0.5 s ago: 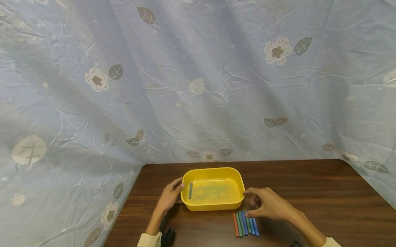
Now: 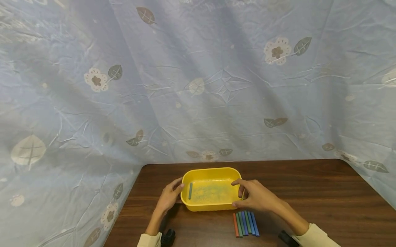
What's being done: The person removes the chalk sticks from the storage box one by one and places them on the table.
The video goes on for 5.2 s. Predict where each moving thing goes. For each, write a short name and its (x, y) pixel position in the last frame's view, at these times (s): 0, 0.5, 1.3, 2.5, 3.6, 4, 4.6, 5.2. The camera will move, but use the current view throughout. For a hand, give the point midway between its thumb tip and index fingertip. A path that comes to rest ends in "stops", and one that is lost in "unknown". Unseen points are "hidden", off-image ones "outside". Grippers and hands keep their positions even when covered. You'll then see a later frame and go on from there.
teal chalk stick: (191, 191) (191, 191) (191, 191) (191, 191) (191, 191) (191, 191) (197, 188) (209, 184)
right hand: (229, 193) (218, 188) (209, 184) (198, 187) (191, 190) (191, 190) (197, 186) (208, 182)

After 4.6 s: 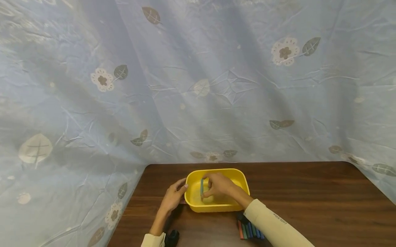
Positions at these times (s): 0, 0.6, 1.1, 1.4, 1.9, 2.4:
teal chalk stick: (202, 189) (214, 185) (230, 188) (243, 194) (259, 209) (263, 222)
right hand: (201, 186) (213, 183) (230, 187) (241, 193) (258, 209) (262, 222)

